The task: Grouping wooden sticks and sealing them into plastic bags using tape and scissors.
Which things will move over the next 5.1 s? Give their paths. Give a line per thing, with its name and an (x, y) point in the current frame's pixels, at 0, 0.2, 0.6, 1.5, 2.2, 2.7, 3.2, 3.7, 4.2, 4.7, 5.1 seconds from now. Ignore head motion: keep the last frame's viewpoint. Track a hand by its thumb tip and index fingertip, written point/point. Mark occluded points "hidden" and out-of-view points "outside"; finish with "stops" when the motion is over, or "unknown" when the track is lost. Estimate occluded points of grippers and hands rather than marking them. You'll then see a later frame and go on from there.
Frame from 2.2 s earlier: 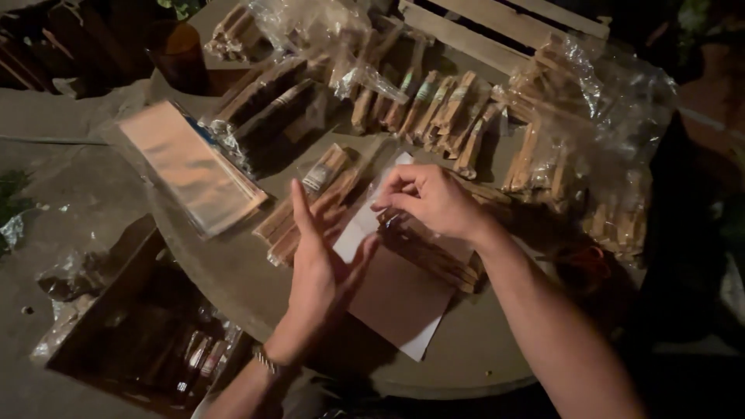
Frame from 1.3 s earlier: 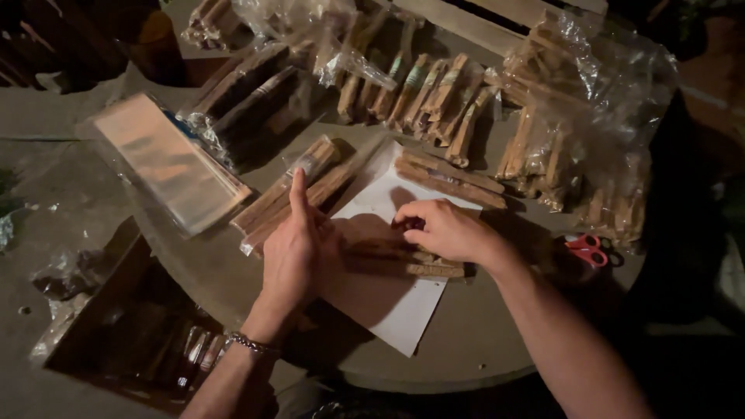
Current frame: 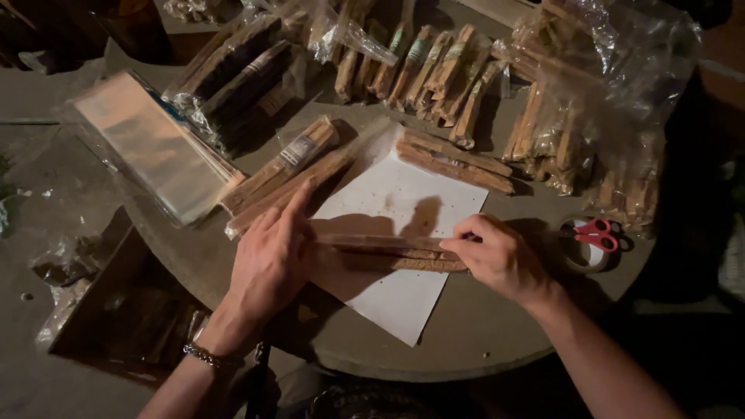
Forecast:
plastic-wrapped bundle of wooden sticks with label: (390, 254) (389, 254) (383, 255) (362, 249) (362, 246) (360, 244) (366, 246) (373, 246) (389, 246) stops
long open clear bag of wooden sticks: (303, 183) (303, 183) (303, 183) (303, 183) (303, 183) (303, 183) (303, 183) (303, 183) (315, 197) stops
left hand: (307, 244)/(304, 183) (307, 238)/(315, 187) (305, 240)/(324, 198) (291, 236)/(297, 195) (315, 276)/(328, 219) (310, 252)/(313, 210) (314, 255)/(285, 212) (307, 254)/(284, 210) (342, 252)/(324, 214) (338, 263)/(336, 214) (335, 277)/(333, 215)
right hand: (452, 242)/(448, 251) (452, 245)/(450, 254) (430, 258)/(423, 257) (385, 266)/(381, 267) (391, 259)/(392, 270) (360, 254)/(380, 261) (367, 246)/(362, 256) (364, 243)/(363, 259) (359, 238)/(360, 253) (351, 237)/(346, 241) (349, 247)/(350, 255)

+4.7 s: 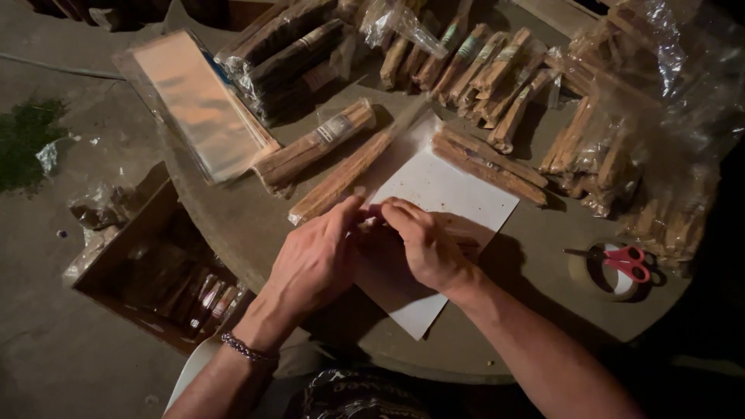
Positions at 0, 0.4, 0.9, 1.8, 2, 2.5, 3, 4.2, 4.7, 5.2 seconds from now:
left hand: (357, 244)/(363, 196) (352, 258)/(359, 196) (353, 242)/(357, 191) (376, 257)/(381, 240) (354, 260)/(381, 215) (370, 266)/(393, 213) (376, 275)/(400, 248) (376, 239)/(372, 237) (389, 249)/(391, 254) (385, 255)/(372, 260)
right hand: (374, 219)/(368, 223) (370, 229)/(370, 239) (401, 249)/(388, 238) (374, 265)/(368, 243) (371, 263)/(365, 241) (369, 265)/(368, 245) (378, 262)/(372, 242) (382, 248)/(379, 236) (399, 235)/(376, 241) (377, 252)/(379, 244)

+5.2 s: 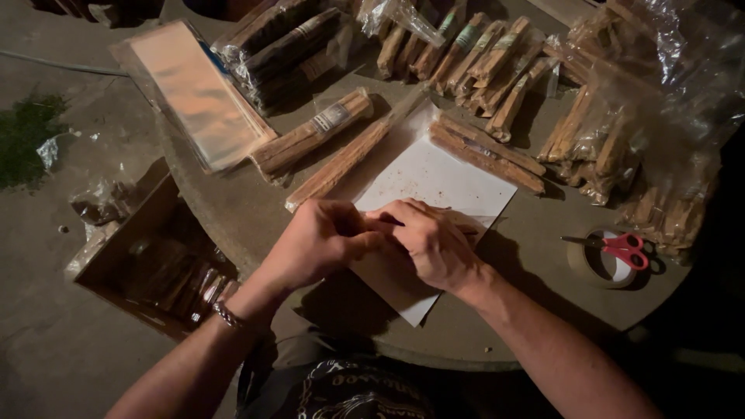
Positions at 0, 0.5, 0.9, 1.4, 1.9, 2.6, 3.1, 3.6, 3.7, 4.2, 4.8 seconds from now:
plastic-wrapped bundle of wooden sticks with label: (417, 227) (418, 228) (414, 227) (411, 225) (409, 225) (399, 225) (391, 224) (389, 226) (389, 225) (390, 228) (387, 232)
left hand: (382, 243)/(369, 248) (375, 241)/(356, 251) (352, 246)/(341, 247) (370, 221)/(364, 201) (372, 224)/(363, 201) (367, 225)/(356, 215) (365, 230)/(348, 199) (364, 228)/(346, 197) (361, 226)/(343, 197) (358, 262)/(378, 232) (343, 244)/(367, 228)
right hand: (374, 241)/(377, 234) (378, 236)/(385, 241) (376, 233)/(372, 229) (413, 243)/(418, 251) (413, 245)/(418, 251) (416, 232)/(391, 236) (398, 221)/(370, 238) (397, 225)/(397, 239) (403, 231)/(395, 242) (415, 241)/(394, 240) (415, 253)/(405, 240)

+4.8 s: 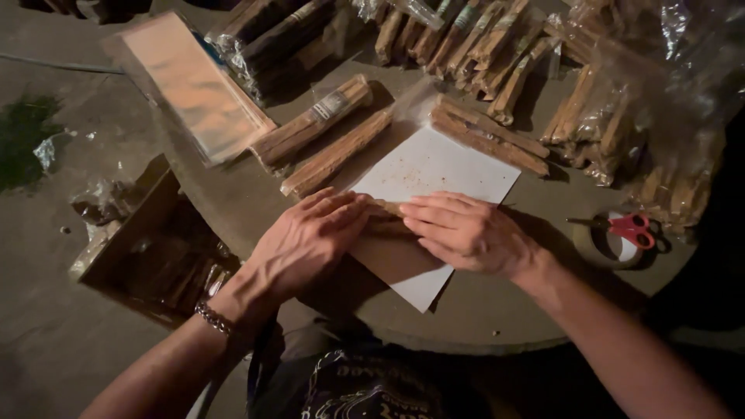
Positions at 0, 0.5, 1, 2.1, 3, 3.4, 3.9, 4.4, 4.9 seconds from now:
plastic-wrapped bundle of wooden sticks with label: (390, 218) (390, 219) (416, 196) (456, 121) (456, 113) (451, 115) (479, 106) (503, 101) (507, 89)
left hand: (346, 231)/(370, 214) (354, 229)/(373, 217) (373, 184)/(376, 178) (453, 89)/(461, 98) (435, 58)/(456, 92) (442, 91)/(448, 95) (460, 117)/(453, 113) (411, 68)/(417, 75) (468, 146)/(471, 132)
right hand: (418, 238)/(408, 225) (417, 241)/(405, 224) (445, 210)/(434, 180) (464, 110)/(459, 133) (444, 136)/(441, 124) (458, 126)/(451, 116) (477, 111)/(476, 108) (506, 103)/(504, 108) (481, 120)/(482, 127)

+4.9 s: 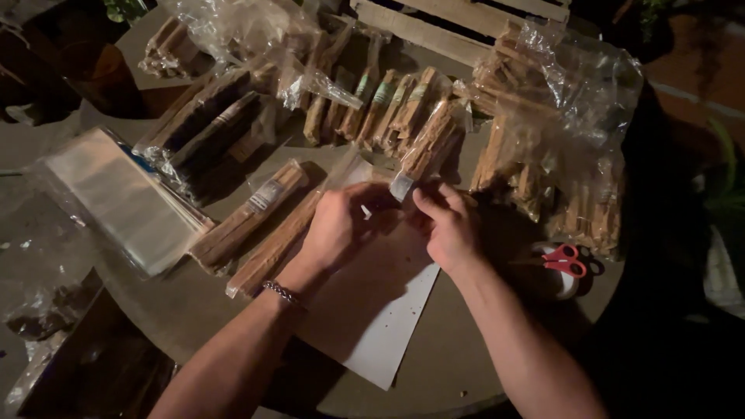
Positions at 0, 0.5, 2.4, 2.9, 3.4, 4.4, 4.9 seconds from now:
plastic-wrapped bundle of wooden sticks with label: (423, 161) (413, 171) (209, 247) (271, 189) (403, 265) (431, 242) (431, 242)
long open clear bag of wooden sticks: (285, 236) (285, 236) (285, 236) (285, 236) (285, 236) (306, 244) (289, 230)
left hand: (397, 217)/(397, 204) (395, 223)/(394, 214) (236, 278)/(232, 267) (278, 239)/(281, 233) (408, 280)/(415, 272) (312, 258)/(298, 241) (273, 272)/(278, 267)
right hand: (407, 188)/(410, 192) (393, 199)/(406, 193) (582, 376)/(562, 382) (509, 371)/(492, 385) (506, 376)/(489, 384) (518, 375)/(505, 382) (490, 363)/(475, 365)

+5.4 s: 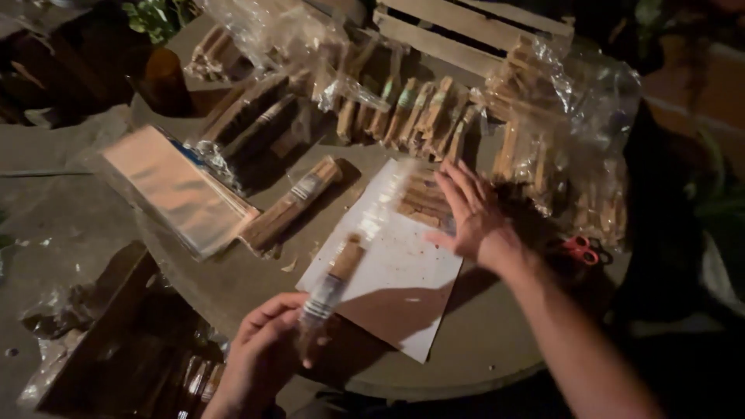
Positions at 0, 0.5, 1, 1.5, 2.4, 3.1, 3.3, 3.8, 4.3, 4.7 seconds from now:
plastic-wrapped bundle of wooden sticks with label: (436, 212) (435, 194) (453, 197) (440, 194) (440, 230) (436, 281) (435, 283) (434, 287) (431, 284) (423, 286)
long open clear bag of wooden sticks: (340, 270) (339, 263) (369, 282) (328, 199) (317, 229) stops
left hand: (296, 318)/(316, 305) (320, 329)/(324, 303) (333, 330)/(339, 304) (315, 230)/(310, 204) (414, 222)/(408, 216) (383, 261)/(383, 259) (384, 263)/(384, 262) (433, 268)/(430, 269) (446, 282)/(427, 295) (436, 286)/(412, 297)
right hand: (423, 236)/(438, 170) (423, 213)/(438, 157) (448, 222)/(425, 220) (450, 212)/(446, 193) (511, 261)/(475, 215) (492, 277)/(473, 264) (494, 282)/(476, 278) (482, 283)/(469, 288) (489, 255)/(463, 242) (454, 268)/(446, 264)

